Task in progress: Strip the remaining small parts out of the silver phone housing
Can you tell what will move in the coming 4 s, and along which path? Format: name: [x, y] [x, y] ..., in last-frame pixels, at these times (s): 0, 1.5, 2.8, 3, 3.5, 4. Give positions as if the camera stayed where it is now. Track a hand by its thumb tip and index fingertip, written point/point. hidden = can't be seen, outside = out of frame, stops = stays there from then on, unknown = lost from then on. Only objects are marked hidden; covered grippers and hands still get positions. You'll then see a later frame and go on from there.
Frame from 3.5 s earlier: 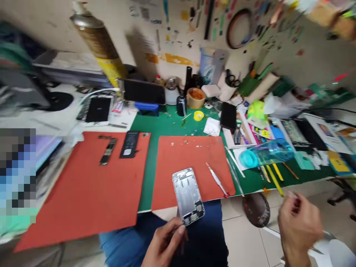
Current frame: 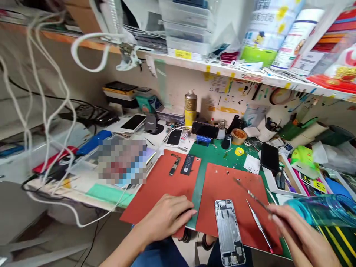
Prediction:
thin metal pry tool: [258, 201] [242, 126] [234, 119] [235, 120] [233, 122] [232, 123]
left hand: [193, 212]/[193, 212] [188, 206]/[189, 210] [187, 208]/[187, 212] [185, 203]/[181, 214] [185, 204]/[193, 205] [185, 203]/[193, 204]
right hand: [267, 212]/[257, 199] [237, 124]/[243, 123] [235, 122]/[238, 120] [236, 124]/[240, 120] [233, 125]/[236, 120] [232, 124]/[236, 119]

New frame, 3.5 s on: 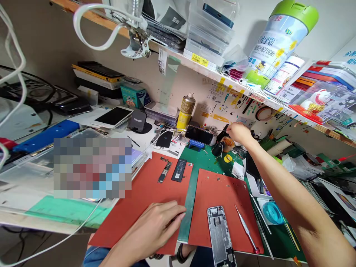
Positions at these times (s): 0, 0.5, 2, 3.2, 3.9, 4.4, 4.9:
silver phone housing: [221, 237] [221, 237] [221, 237] [223, 236] [223, 231] [221, 229] [221, 228]
thin metal pry tool: [225, 131] [225, 131] [222, 131] [248, 248] [235, 256] [229, 253] [228, 253]
left hand: [181, 215]/[187, 215] [181, 214]/[188, 215] [181, 216]/[187, 217] [216, 261]/[222, 255] [217, 259]/[216, 241] [210, 254]/[213, 228] [208, 253]/[212, 228]
right hand: [226, 134]/[229, 130] [225, 133]/[228, 129] [223, 134]/[226, 130] [251, 260]/[245, 252] [239, 266]/[235, 262] [232, 264]/[230, 259] [232, 262]/[230, 257]

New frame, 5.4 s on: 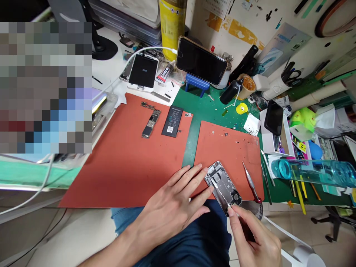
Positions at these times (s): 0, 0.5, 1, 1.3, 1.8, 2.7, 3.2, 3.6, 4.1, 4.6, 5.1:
silver phone housing: [222, 188] [223, 189] [228, 195] [227, 191] [228, 182] [233, 181] [233, 180] [230, 180] [225, 180] [222, 181] [222, 182]
thin metal pry tool: [229, 205] [228, 206] [244, 209] [248, 211] [242, 211] [241, 215] [236, 215] [229, 214] stops
left hand: [208, 207]/[212, 188] [208, 207]/[211, 189] [213, 197]/[226, 173] [212, 192]/[224, 171] [217, 199]/[217, 182] [219, 199]/[214, 206] [218, 199]/[216, 204] [214, 208]/[217, 183] [213, 205]/[213, 182] [214, 206]/[211, 183] [215, 208]/[211, 183]
right hand: [234, 214]/[228, 211] [232, 216]/[230, 210] [248, 222]/[241, 214] [254, 225]/[245, 216] [247, 226]/[243, 216] [251, 222]/[244, 219] [245, 222]/[239, 220] [236, 226]/[234, 218] [233, 226]/[230, 222] [233, 222]/[230, 218] [232, 222]/[230, 219]

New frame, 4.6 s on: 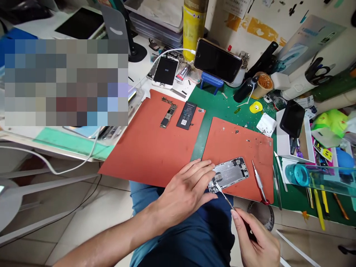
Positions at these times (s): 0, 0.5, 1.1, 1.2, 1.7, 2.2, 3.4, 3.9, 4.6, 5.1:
thin metal pry tool: [231, 206] [231, 207] [230, 206] [230, 206] [229, 205] [228, 203] [226, 202] stops
left hand: [218, 196]/[217, 174] [219, 197]/[217, 174] [218, 197]/[217, 172] [218, 197]/[217, 172] [217, 195]/[206, 188] [215, 193]/[204, 193] stops
right hand: [236, 216]/[233, 212] [235, 215]/[233, 212] [232, 213]/[231, 211] [233, 214]/[231, 211] [232, 211]/[230, 209] [231, 211]/[230, 209] [231, 211]/[228, 207] stops

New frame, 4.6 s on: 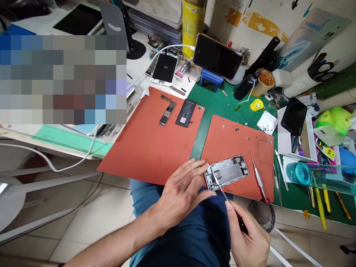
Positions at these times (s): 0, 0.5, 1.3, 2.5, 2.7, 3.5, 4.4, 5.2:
silver phone housing: [226, 172] [226, 173] [226, 172] [226, 172] [226, 172] [226, 172] [227, 178] [228, 179]
thin metal pry tool: [226, 199] [226, 198] [226, 197] [229, 200] [230, 200] [229, 198] hidden [282, 52]
left hand: [214, 194]/[203, 190] [214, 194]/[203, 190] [215, 194]/[203, 190] [214, 194]/[204, 190] [215, 194]/[202, 191] [215, 193]/[202, 191] [205, 165]/[218, 167] [214, 185]/[203, 189]

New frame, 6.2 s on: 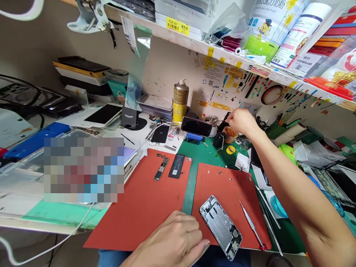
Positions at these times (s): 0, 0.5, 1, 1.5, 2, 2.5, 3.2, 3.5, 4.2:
thin metal pry tool: [225, 121] [238, 121] [246, 230] [236, 245] [241, 258] [234, 260] [228, 249] stops
left hand: [204, 240]/[191, 252] [211, 247]/[197, 256] outside/[241, 266] [201, 240]/[209, 207] [207, 229]/[222, 200] [207, 237]/[211, 206] [208, 235]/[211, 207] stops
right hand: [230, 120]/[228, 121] [242, 124]/[242, 125] [250, 242]/[249, 236] [239, 255]/[238, 252] outside outside [231, 260]/[229, 253] [231, 258]/[228, 251] [229, 257]/[227, 252]

